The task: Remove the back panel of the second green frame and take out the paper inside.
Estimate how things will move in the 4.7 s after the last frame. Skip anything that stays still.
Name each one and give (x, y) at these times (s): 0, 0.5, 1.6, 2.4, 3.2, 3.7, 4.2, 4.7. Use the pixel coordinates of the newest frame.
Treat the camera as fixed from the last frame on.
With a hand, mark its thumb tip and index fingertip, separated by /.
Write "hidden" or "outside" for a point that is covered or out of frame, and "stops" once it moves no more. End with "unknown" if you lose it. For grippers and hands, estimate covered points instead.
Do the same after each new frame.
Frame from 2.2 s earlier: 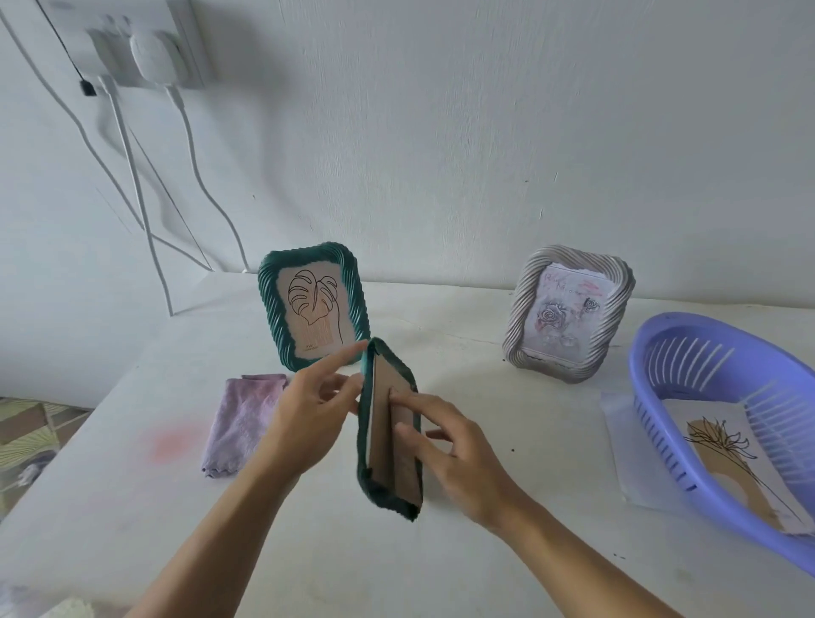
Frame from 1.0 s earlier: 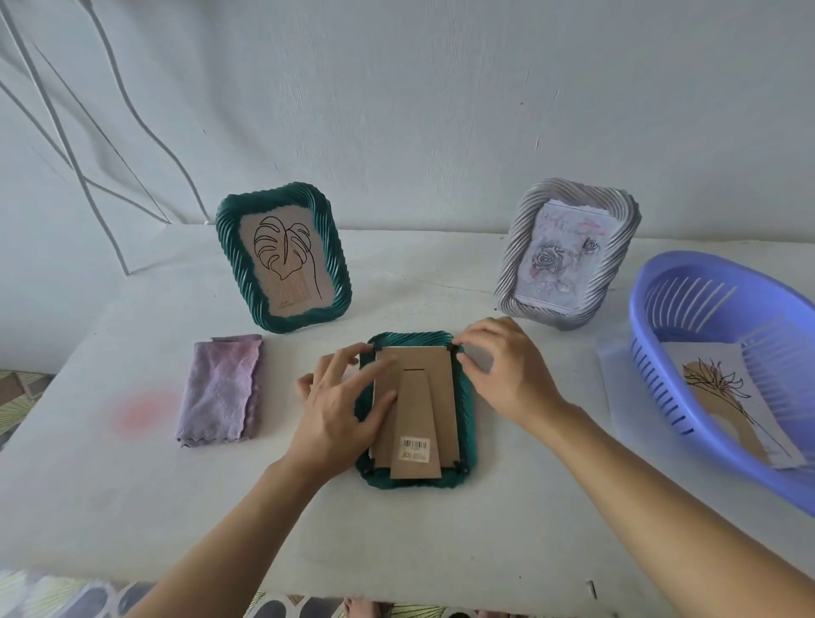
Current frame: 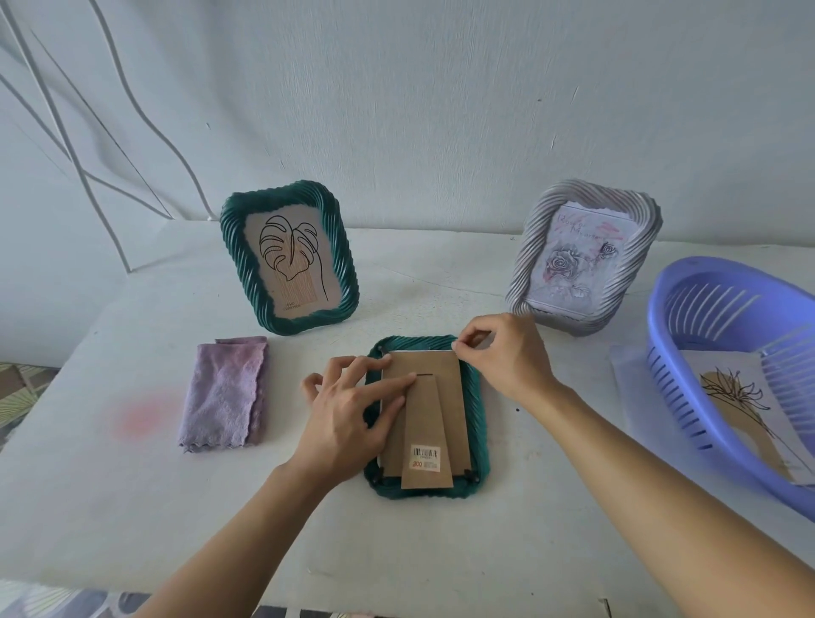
left hand: (401, 392)/(411, 372) (398, 391)/(411, 373) (387, 342)/(376, 344) (381, 454)/(372, 441) (363, 463)/(374, 447) (431, 458)/(433, 435) (432, 462)/(428, 429) (434, 463)/(428, 429)
right hand: (456, 345)/(460, 350) (430, 367)/(432, 362) (414, 388)/(426, 372) (422, 389)/(425, 367) (410, 420)/(416, 387) (454, 395)/(440, 381) (456, 478)/(474, 461) (453, 469)/(473, 456)

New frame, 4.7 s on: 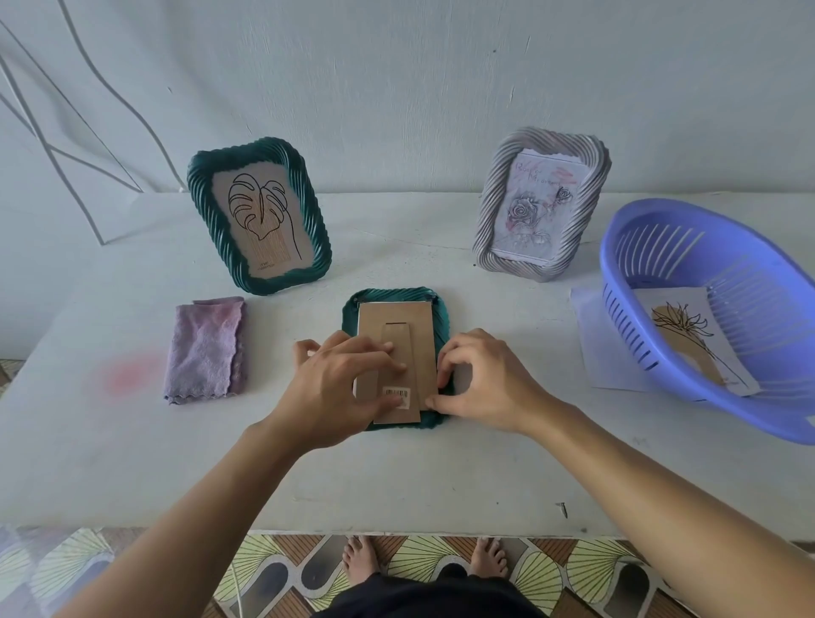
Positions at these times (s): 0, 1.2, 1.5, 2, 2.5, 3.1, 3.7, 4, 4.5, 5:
brown cardboard back panel: (396, 359) (396, 359) (396, 359) (395, 356) (404, 344) (453, 312) (502, 329) (506, 341) (503, 348) (503, 347)
left hand: (405, 395)/(400, 369) (404, 395)/(401, 369) (373, 361)/(381, 349) (350, 361)/(361, 341) (349, 361)/(356, 340) (425, 325)/(428, 319) (474, 355)/(478, 331) (477, 358)/(477, 353) (479, 366)/(474, 368) (483, 369)/(482, 362)
right hand: (424, 402)/(443, 390) (437, 393)/(437, 376) (407, 357)/(424, 352) (361, 355)/(392, 333) (396, 330)/(407, 325) (492, 309)/(472, 298) (533, 328)/(516, 315) (530, 343)/(540, 303) (530, 361)/(521, 335) (523, 366)/(512, 354)

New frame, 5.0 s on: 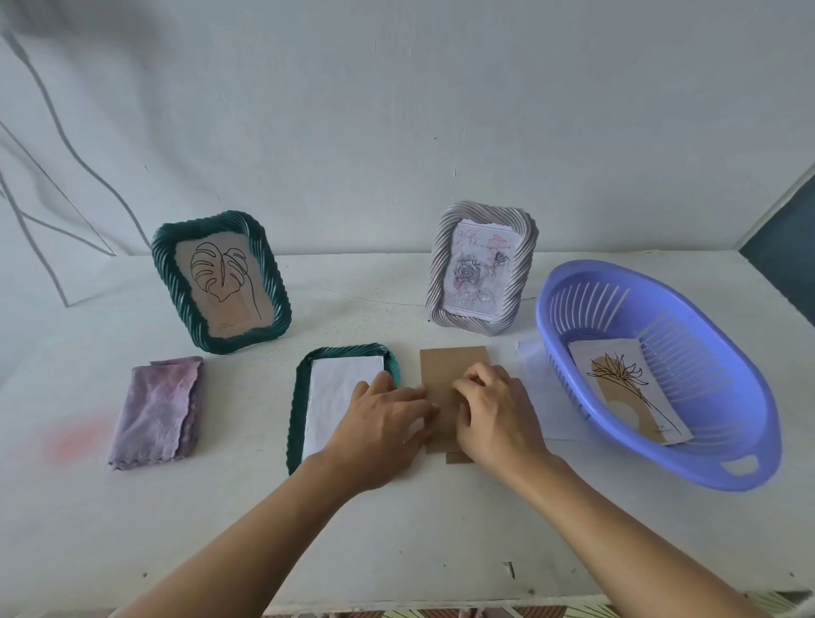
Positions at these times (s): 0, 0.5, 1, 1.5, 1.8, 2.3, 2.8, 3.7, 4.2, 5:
white paper sheet: (343, 408) (343, 408) (343, 408) (343, 408) (347, 404) (343, 405) (332, 388) (427, 371) (493, 375) (558, 379)
purple plastic basket: (657, 373) (657, 373) (657, 373) (657, 373) (657, 373) (657, 373) (657, 373) (657, 373) (648, 371) (680, 357)
left hand: (430, 424)/(432, 416) (326, 408)/(329, 392) (317, 408)/(309, 385) (317, 411)/(304, 380) (321, 416)/(313, 382) (323, 418)/(314, 385) (332, 376)/(334, 356) (397, 367)/(391, 333) (469, 365)/(462, 331) (524, 379)/(515, 347)
right hand: (472, 419)/(462, 408) (392, 397)/(393, 394) (357, 396)/(380, 386) (357, 400)/(374, 378) (359, 398)/(373, 369) (366, 383)/(372, 382) (356, 365)/(362, 373) (473, 353)/(468, 313) (549, 381)/(545, 337) (615, 342)/(608, 308)

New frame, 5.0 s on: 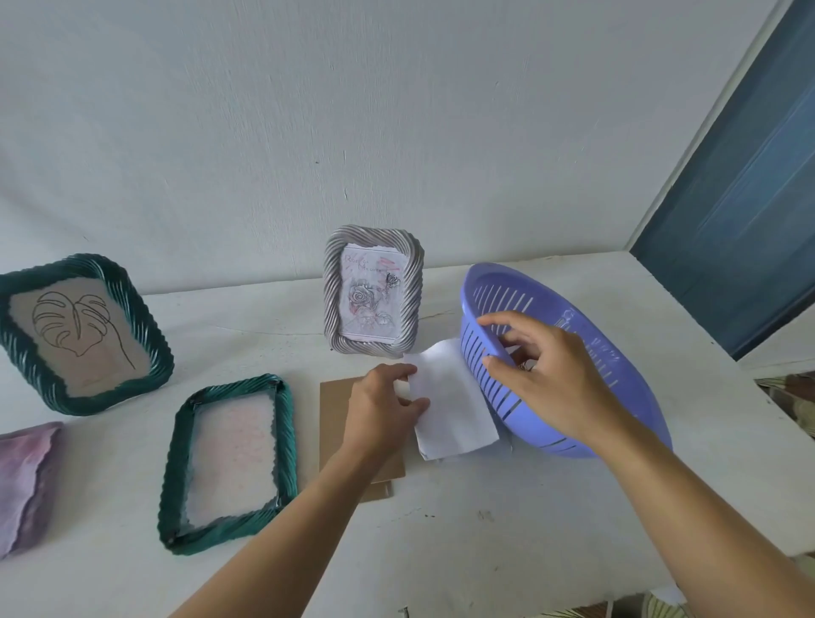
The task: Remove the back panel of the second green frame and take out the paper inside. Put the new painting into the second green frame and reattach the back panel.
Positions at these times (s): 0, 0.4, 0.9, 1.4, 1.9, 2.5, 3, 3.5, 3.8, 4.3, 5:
flower line-art print: (518, 402) (518, 402) (518, 402) (518, 402) (527, 406) (529, 406) (528, 349) (363, 374) (243, 427) (172, 435) (206, 445)
purple plastic basket: (565, 363) (562, 365) (552, 374) (532, 384) stops
left hand: (423, 402)/(414, 369) (439, 401)/(430, 366) (445, 402)/(431, 367) (443, 358)/(449, 346) (497, 369)/(480, 344) (491, 370)/(482, 346) (496, 304)/(495, 290) (319, 315)/(323, 298) (216, 396)/(208, 355) (166, 399)/(185, 370) (179, 428)/(181, 392)
right hand: (490, 360)/(479, 326) (483, 366)/(471, 333) (463, 381)/(455, 347) (474, 367)/(472, 352) (517, 379)/(499, 339) (526, 359)/(522, 351) (529, 295)/(538, 283) (378, 327)/(379, 297) (251, 375)/(271, 324) (180, 363)/(163, 379) (239, 429)/(232, 403)

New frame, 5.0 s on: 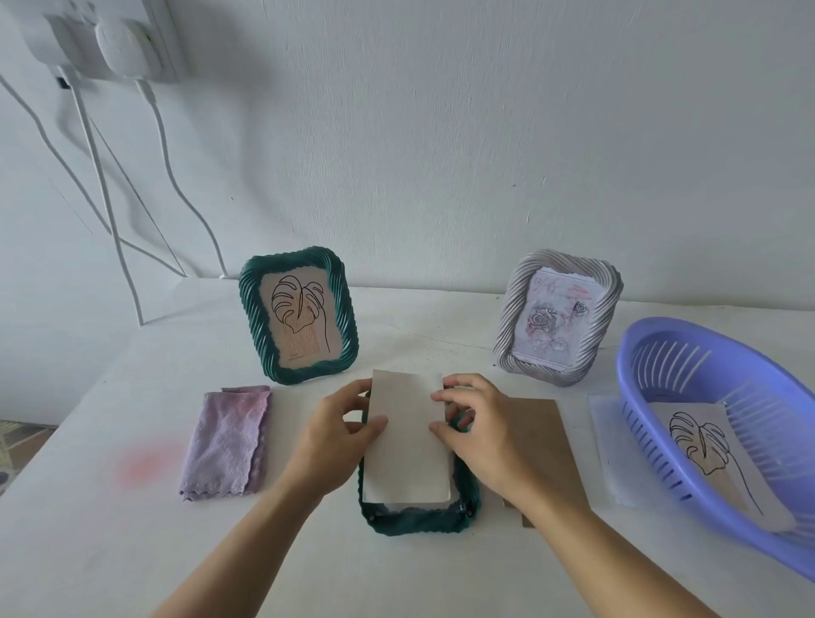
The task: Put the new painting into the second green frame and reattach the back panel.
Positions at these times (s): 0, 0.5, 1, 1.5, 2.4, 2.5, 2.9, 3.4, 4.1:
flower line-art print: (409, 437) (416, 445) (417, 453) (417, 455) (419, 452) (419, 453) (419, 454) (426, 450) (426, 450)
left hand: (383, 415)/(389, 383) (390, 434)/(378, 376) (389, 440)/(384, 402) (385, 446)/(389, 419) (394, 448)/(397, 412) (394, 447)/(397, 411) (393, 446)/(397, 413) (470, 441)/(476, 427) (535, 458)/(525, 438)
right hand: (429, 427)/(426, 401) (440, 431)/(434, 411) (432, 451)/(435, 418) (433, 450)/(433, 420) (428, 456)/(430, 417) (429, 456)/(431, 418) (435, 450)/(435, 422) (537, 439)/(543, 424) (541, 446)/(566, 389)

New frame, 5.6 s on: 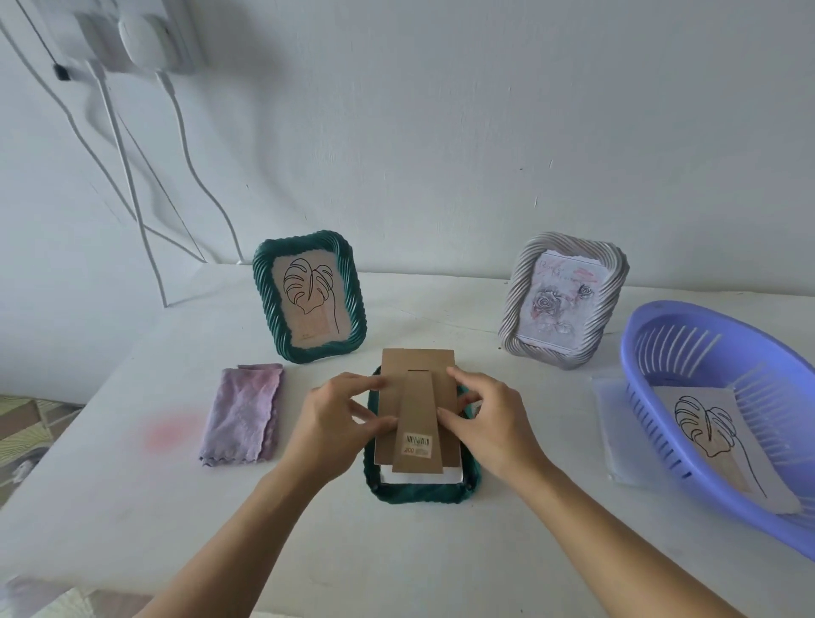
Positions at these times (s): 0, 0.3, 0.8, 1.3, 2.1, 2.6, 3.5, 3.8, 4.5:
brown cardboard back panel: (418, 409) (420, 421) (421, 428) stops
left hand: (396, 416)/(389, 378) (399, 423)/(392, 388) (401, 434)/(392, 396) (401, 436)/(390, 407) (400, 437)/(404, 400) (428, 429)/(415, 388) (431, 443)/(414, 390) (426, 441)/(413, 393) (424, 438)/(412, 393)
right hand: (438, 405)/(451, 359) (437, 419)/(449, 374) (436, 427)/(444, 386) (435, 432)/(435, 401) (438, 437)/(446, 411) (438, 435)/(441, 399) (452, 383)/(456, 365) (450, 378)/(448, 366) (451, 386)/(450, 368)

